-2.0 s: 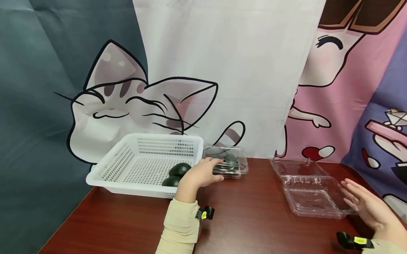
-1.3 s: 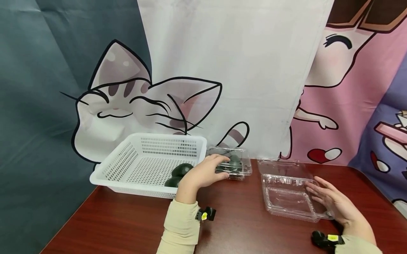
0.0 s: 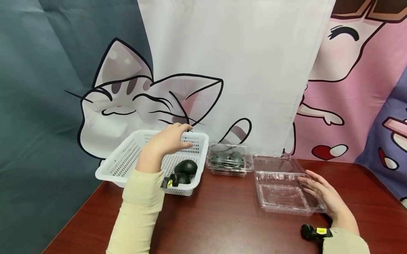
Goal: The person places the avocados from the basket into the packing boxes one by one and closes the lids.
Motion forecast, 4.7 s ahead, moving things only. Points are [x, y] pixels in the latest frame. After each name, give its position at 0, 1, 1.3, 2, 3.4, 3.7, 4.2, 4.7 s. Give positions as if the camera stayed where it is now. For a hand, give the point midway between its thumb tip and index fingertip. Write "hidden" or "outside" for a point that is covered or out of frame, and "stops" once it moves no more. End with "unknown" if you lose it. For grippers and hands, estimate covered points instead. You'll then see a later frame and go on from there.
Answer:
dark green avocado: [186, 168] [186, 168] [189, 168] [189, 164] [202, 142] [210, 142] [228, 145] [243, 149]
left hand: [193, 137] [192, 165] [191, 167] [191, 164] [205, 143] [213, 144] [231, 146] [245, 150]

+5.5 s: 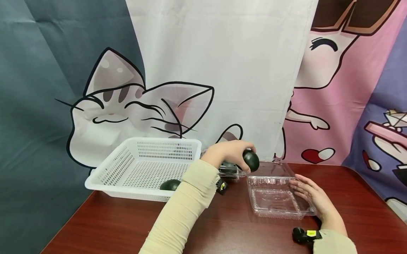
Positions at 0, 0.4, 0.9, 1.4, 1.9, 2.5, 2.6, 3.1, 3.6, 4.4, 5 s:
dark green avocado: [251, 160] [256, 163] [264, 167] [269, 175] [270, 188] [269, 196] [269, 196] [269, 199] [268, 198] [265, 197] [265, 197]
left hand: [252, 164] [258, 166] [267, 172] [272, 180] [273, 193] [272, 201] [272, 202] [270, 204] [269, 201] [263, 188] [203, 149]

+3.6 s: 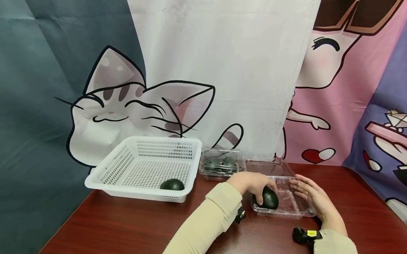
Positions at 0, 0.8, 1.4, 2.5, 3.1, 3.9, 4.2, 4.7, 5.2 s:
dark green avocado: [172, 186] [172, 186] [172, 186] [172, 185] [171, 183] [172, 174] [172, 165] [177, 156] [193, 150]
left hand: [269, 201] [263, 188] [204, 148] [178, 185] [180, 184] [173, 176] [176, 168] [184, 156] [200, 150]

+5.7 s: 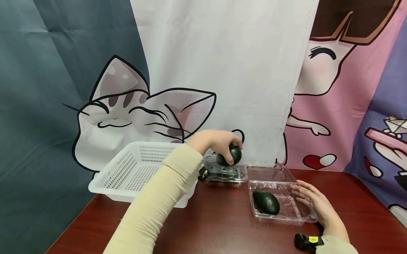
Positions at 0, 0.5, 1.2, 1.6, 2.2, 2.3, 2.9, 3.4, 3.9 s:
dark green avocado: [229, 155] [256, 163] [274, 176] [284, 184] [288, 193] [288, 195] [289, 205] stops
left hand: [237, 157] [265, 164] [284, 172] [293, 182] [295, 193] [295, 195] [297, 205] [292, 203] [288, 200]

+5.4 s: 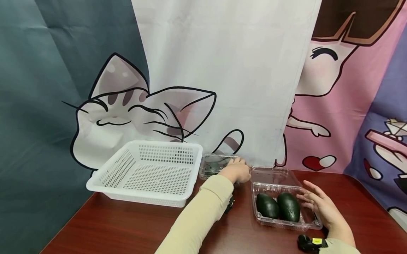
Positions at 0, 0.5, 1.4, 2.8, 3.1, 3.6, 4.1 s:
clear plastic clamshell box: [282, 199] [281, 193] [279, 192] [279, 188] [274, 181] [272, 177] [271, 177]
left hand: [251, 175] [251, 165] [263, 152] [281, 196] [277, 188] [272, 183] [272, 182]
right hand: [307, 187] [308, 186] [306, 183] [309, 184] [304, 184] [297, 187] [295, 190]

